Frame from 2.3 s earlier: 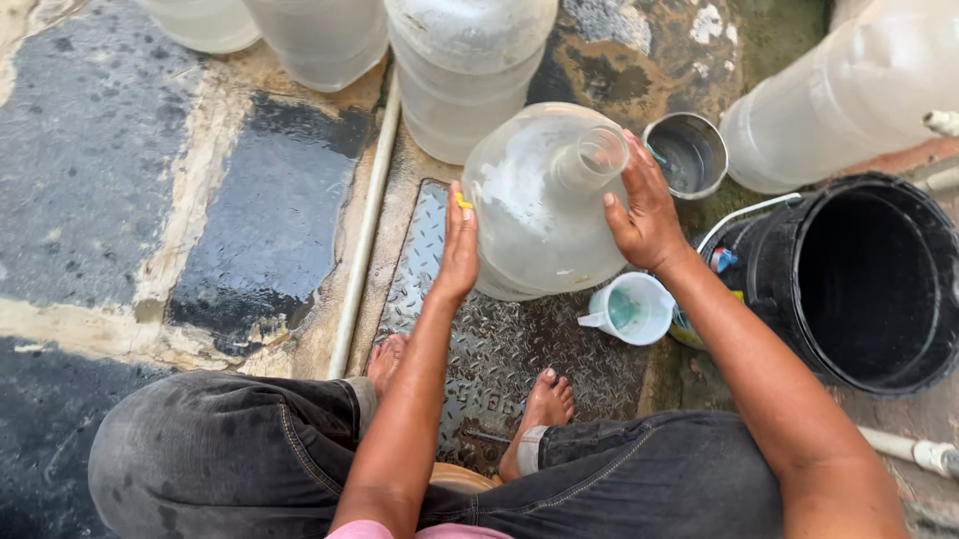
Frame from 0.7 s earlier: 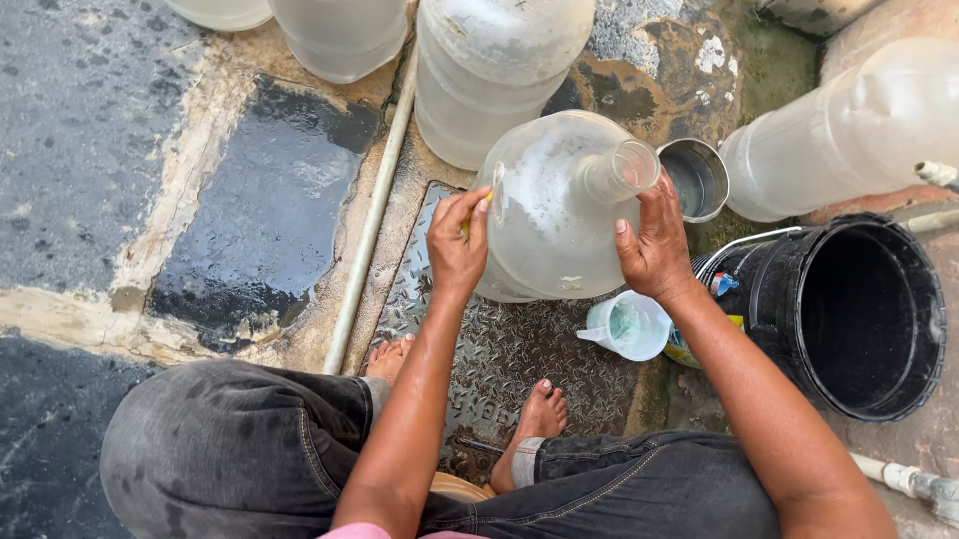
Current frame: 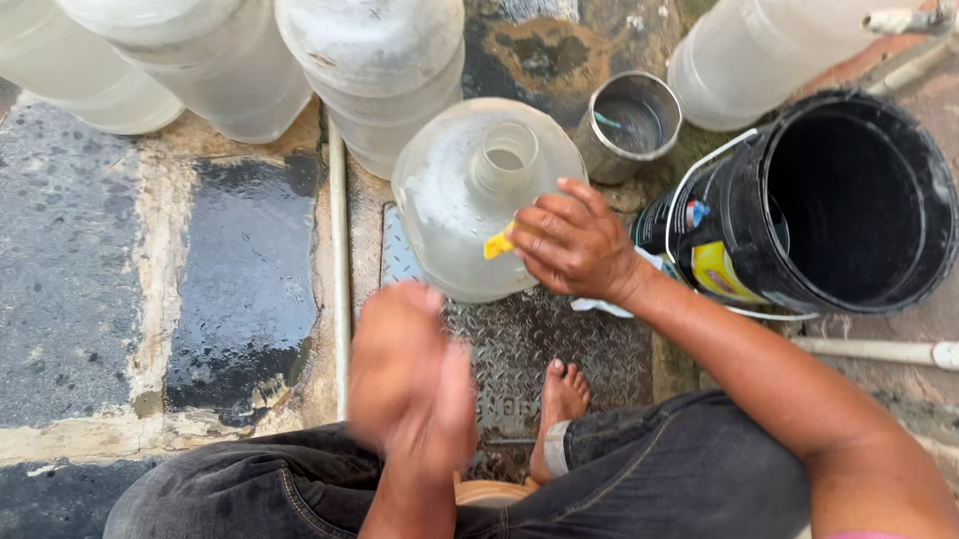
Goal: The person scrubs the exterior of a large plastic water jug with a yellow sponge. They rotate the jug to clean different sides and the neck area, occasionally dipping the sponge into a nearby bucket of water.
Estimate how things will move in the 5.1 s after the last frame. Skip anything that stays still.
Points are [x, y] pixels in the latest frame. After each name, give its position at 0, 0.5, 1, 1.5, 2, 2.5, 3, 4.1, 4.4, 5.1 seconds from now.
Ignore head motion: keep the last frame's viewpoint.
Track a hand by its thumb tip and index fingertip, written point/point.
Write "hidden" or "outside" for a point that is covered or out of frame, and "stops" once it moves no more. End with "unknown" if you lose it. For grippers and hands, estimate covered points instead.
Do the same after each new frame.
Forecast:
large translucent plastic water jug: [482, 201] [482, 201] [482, 201] [482, 201] [482, 201] [526, 142] [517, 151] [415, 242] [396, 243] [438, 215]
small yellow sponge: [501, 243] [507, 193] [496, 193] [522, 216] [594, 258] [546, 180] [533, 227] [515, 219] [502, 237] [477, 175]
left hand: [467, 297]/[456, 278] [502, 354]/[490, 327] [509, 357]/[492, 319] [497, 322]/[472, 274] [552, 115]/[537, 54] [543, 117]/[557, 102] [561, 123]/[524, 90] [292, 203]/[247, 175] [253, 174]/[190, 173] [362, 168]/[309, 137]
right hand: [517, 244]/[507, 224] [536, 215]/[523, 188] [525, 209]/[518, 190] [542, 234]/[525, 213] [605, 278]/[611, 268] [558, 220]/[564, 197] [517, 253]/[553, 214] [505, 219]/[513, 194] [494, 245]/[497, 222] [435, 230]/[474, 179]

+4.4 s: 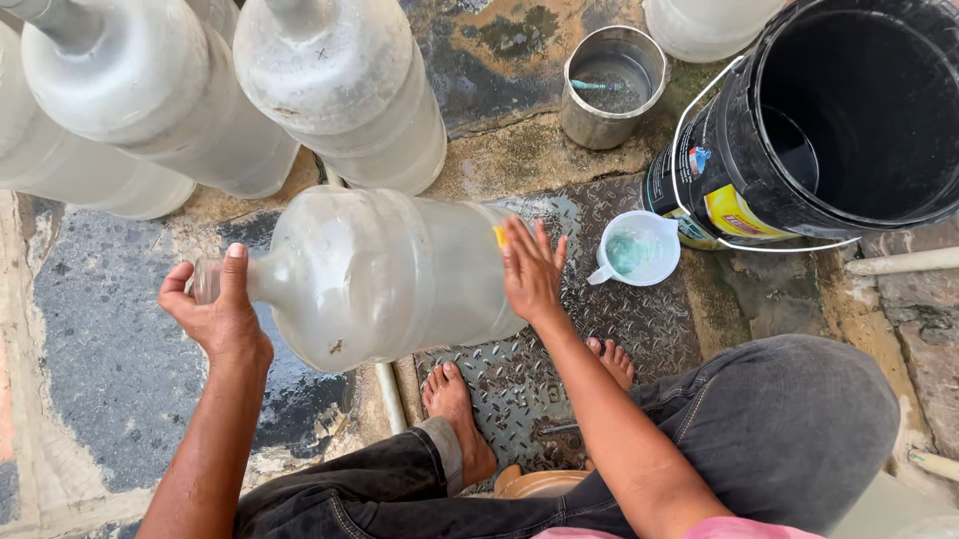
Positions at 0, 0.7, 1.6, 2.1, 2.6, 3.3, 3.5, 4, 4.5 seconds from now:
large translucent plastic water jug: [393, 277] [409, 255] [445, 231] [420, 234] [405, 251] [388, 269] [390, 258] [414, 289] [388, 260]
small yellow sponge: [502, 237] [443, 195] [527, 160] [453, 181] [410, 216] [503, 223] [470, 257] [488, 231] [490, 233]
left hand: [240, 253]/[189, 267] [326, 224]/[269, 211] [457, 250]/[423, 203] [301, 239]/[237, 225] [265, 233]/[200, 233] [231, 250]/[204, 256] [233, 247]/[188, 260] [277, 260]/[224, 253] [243, 262]/[194, 226]
right hand: [493, 249]/[495, 222] [415, 264]/[443, 198] [541, 181]/[535, 146] [455, 252]/[458, 193] [436, 279]/[433, 227] [496, 236]/[497, 227] [471, 292]/[468, 265] [499, 222]/[486, 219] [612, 241]/[616, 235]

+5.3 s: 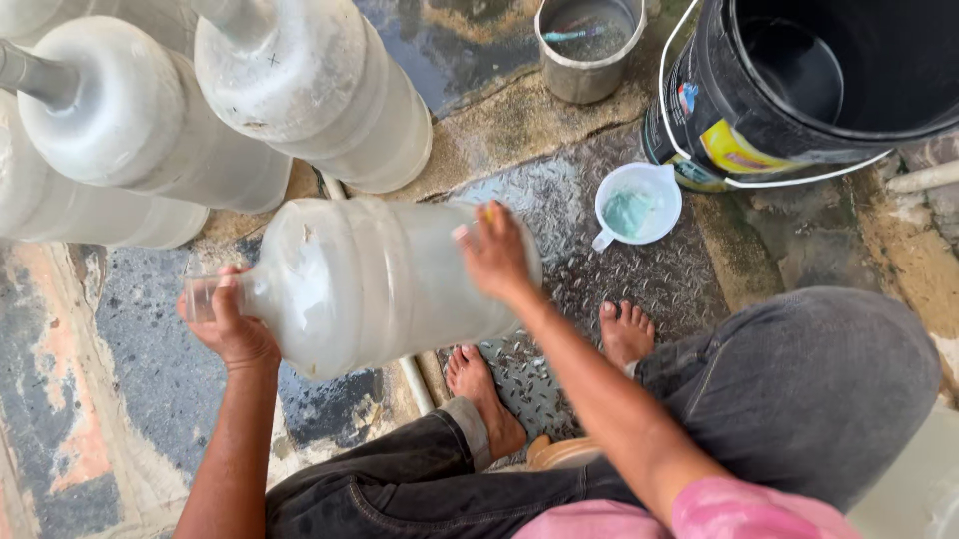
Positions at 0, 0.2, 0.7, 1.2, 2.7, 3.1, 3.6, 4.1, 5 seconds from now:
large translucent plastic water jug: [387, 281] [378, 283] [379, 281] [386, 242] [386, 232] [384, 239] [391, 246] [400, 251] [403, 271]
small yellow sponge: [489, 216] [404, 237] [462, 218] hidden [526, 169] [484, 180] hidden hidden [401, 222]
left hand: [228, 280]/[205, 279] [208, 280]/[190, 283] [202, 281]/[187, 298] [243, 230]/[199, 240] [285, 232]/[239, 230] [254, 253]/[223, 250] [251, 260]/[222, 254] [244, 251]/[216, 257] [292, 250]/[250, 253]
right hand: [462, 227]/[479, 202] [408, 276]/[404, 227] [434, 263]/[449, 215] [629, 189]/[641, 173] [512, 178]/[513, 151] [475, 186]/[485, 149] [477, 180]/[484, 155] [473, 184]/[487, 162] [402, 229]/[404, 224]

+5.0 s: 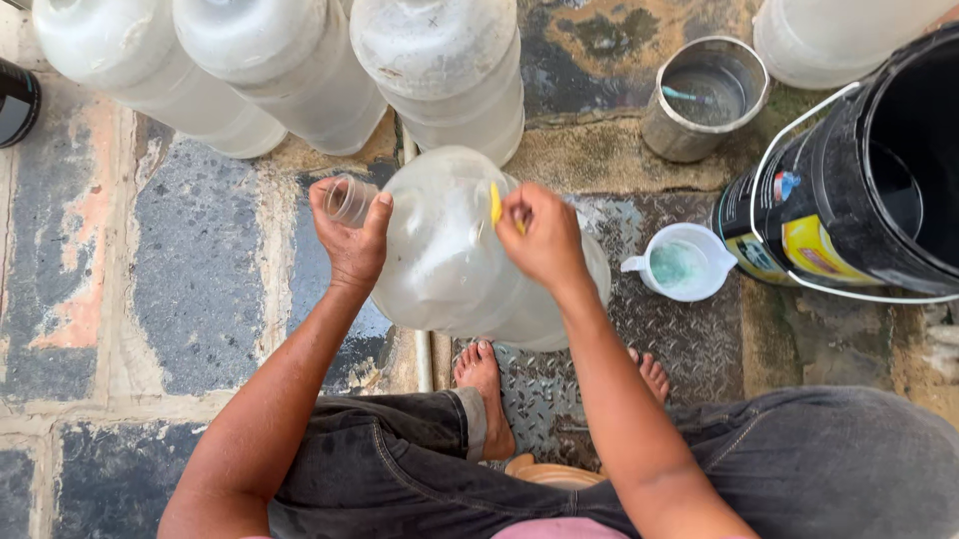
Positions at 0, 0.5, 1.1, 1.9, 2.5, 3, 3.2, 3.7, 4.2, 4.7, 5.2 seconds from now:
large translucent plastic water jug: [472, 252] [518, 229] [528, 204] [500, 198] [467, 231] [483, 229] [476, 235] [515, 203] [526, 201] [516, 188] [498, 198]
small yellow sponge: [498, 205] [499, 222] [696, 223] [522, 227] [598, 217] [543, 205] [518, 200] [534, 193] [553, 184] [526, 257] [542, 229]
left hand: [381, 195]/[342, 184] [484, 175]/[446, 144] [539, 189]/[510, 124] [530, 163]/[499, 115] [371, 205]/[342, 187] [359, 216]/[330, 192] [352, 208]/[329, 184] [411, 160]/[390, 131] [567, 165]/[537, 111] [547, 167]/[528, 116] [540, 172]/[521, 137]
right hand: [496, 211]/[499, 208] [515, 211]/[519, 207] [693, 227]/[703, 224] [528, 248]/[531, 208] [595, 216]/[588, 191] [601, 208]/[604, 185] [509, 237]/[518, 195] [686, 246]/[686, 238] [568, 178]/[560, 139] [520, 269]/[548, 212] [539, 246]/[553, 196]

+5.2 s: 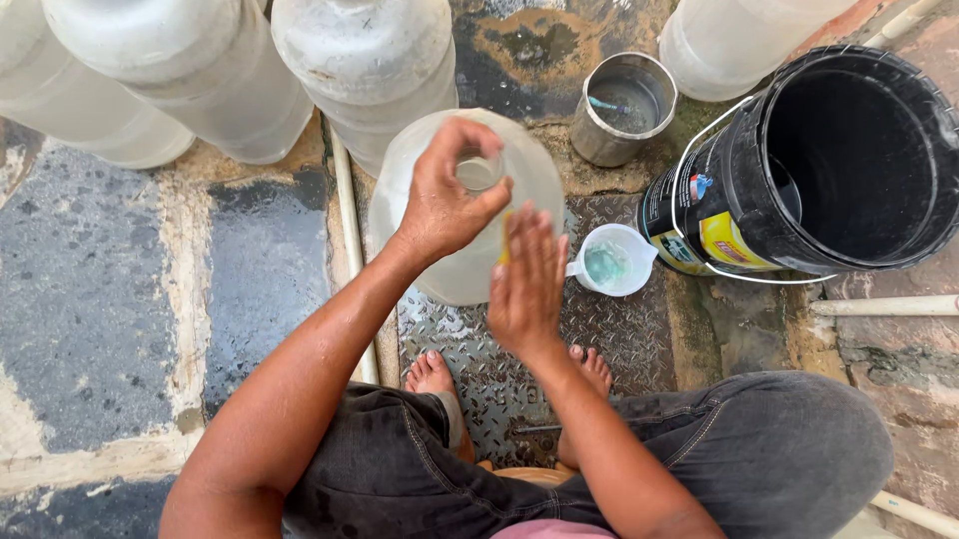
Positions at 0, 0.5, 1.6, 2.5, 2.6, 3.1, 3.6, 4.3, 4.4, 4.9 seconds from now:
large translucent plastic water jug: [466, 207] [422, 243] [421, 248] [471, 225] [477, 225] [450, 223] [422, 221] [400, 233] [394, 239] [434, 238]
small yellow sponge: [506, 237] [543, 234] [621, 237] [483, 130] [515, 203] [505, 161] [436, 186] [533, 213] [548, 233] [597, 255]
left hand: [508, 181]/[490, 145] [326, 210]/[296, 188] [296, 218]/[251, 191] [505, 185]/[471, 142] [520, 178]/[484, 131] [384, 237]/[371, 175] [293, 226]/[254, 189] [257, 186]/[206, 181] [252, 181]/[200, 178] [303, 186]/[254, 157]
right hand: [503, 253]/[517, 204] [534, 243]/[536, 217] [610, 240]/[619, 226] [506, 179]/[500, 127] [492, 262]/[509, 211] [516, 212]/[516, 167] [449, 255]/[448, 204] [534, 240]/[537, 226] [556, 239]/[560, 228] [605, 222]/[602, 219]

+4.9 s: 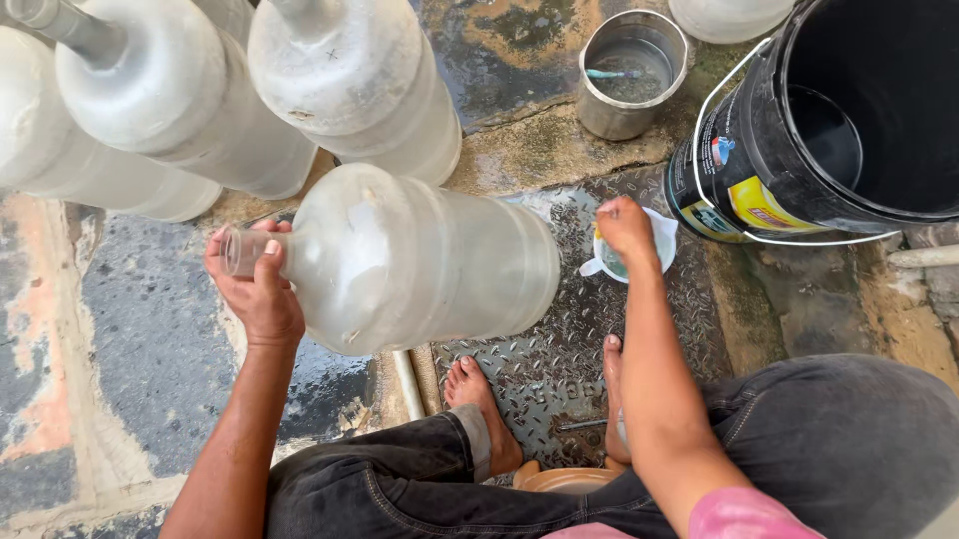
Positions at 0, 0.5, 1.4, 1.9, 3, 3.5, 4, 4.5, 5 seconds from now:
large translucent plastic water jug: [414, 260] [401, 277] [349, 298] [332, 285] [431, 240] [414, 257] [419, 230] stops
small yellow sponge: [598, 232] [532, 226] [524, 272] [617, 221] [443, 359] [498, 348] [538, 305] [519, 279] [477, 234]
left hand: [268, 246]/[222, 229] [244, 267]/[220, 258] [141, 311]/[145, 312] [153, 293]/[110, 291] [444, 230]/[408, 176] [441, 234]/[386, 171] [456, 280]/[451, 263] [481, 286]/[483, 271] [396, 265]/[396, 256]
right hand: [599, 196]/[595, 194] [520, 222]/[524, 202] [531, 249]/[531, 240] [612, 221]/[619, 214] [433, 320]/[433, 283] [511, 358]/[494, 347] [555, 292]/[555, 292] [571, 272]/[569, 261] [502, 237]/[504, 214]

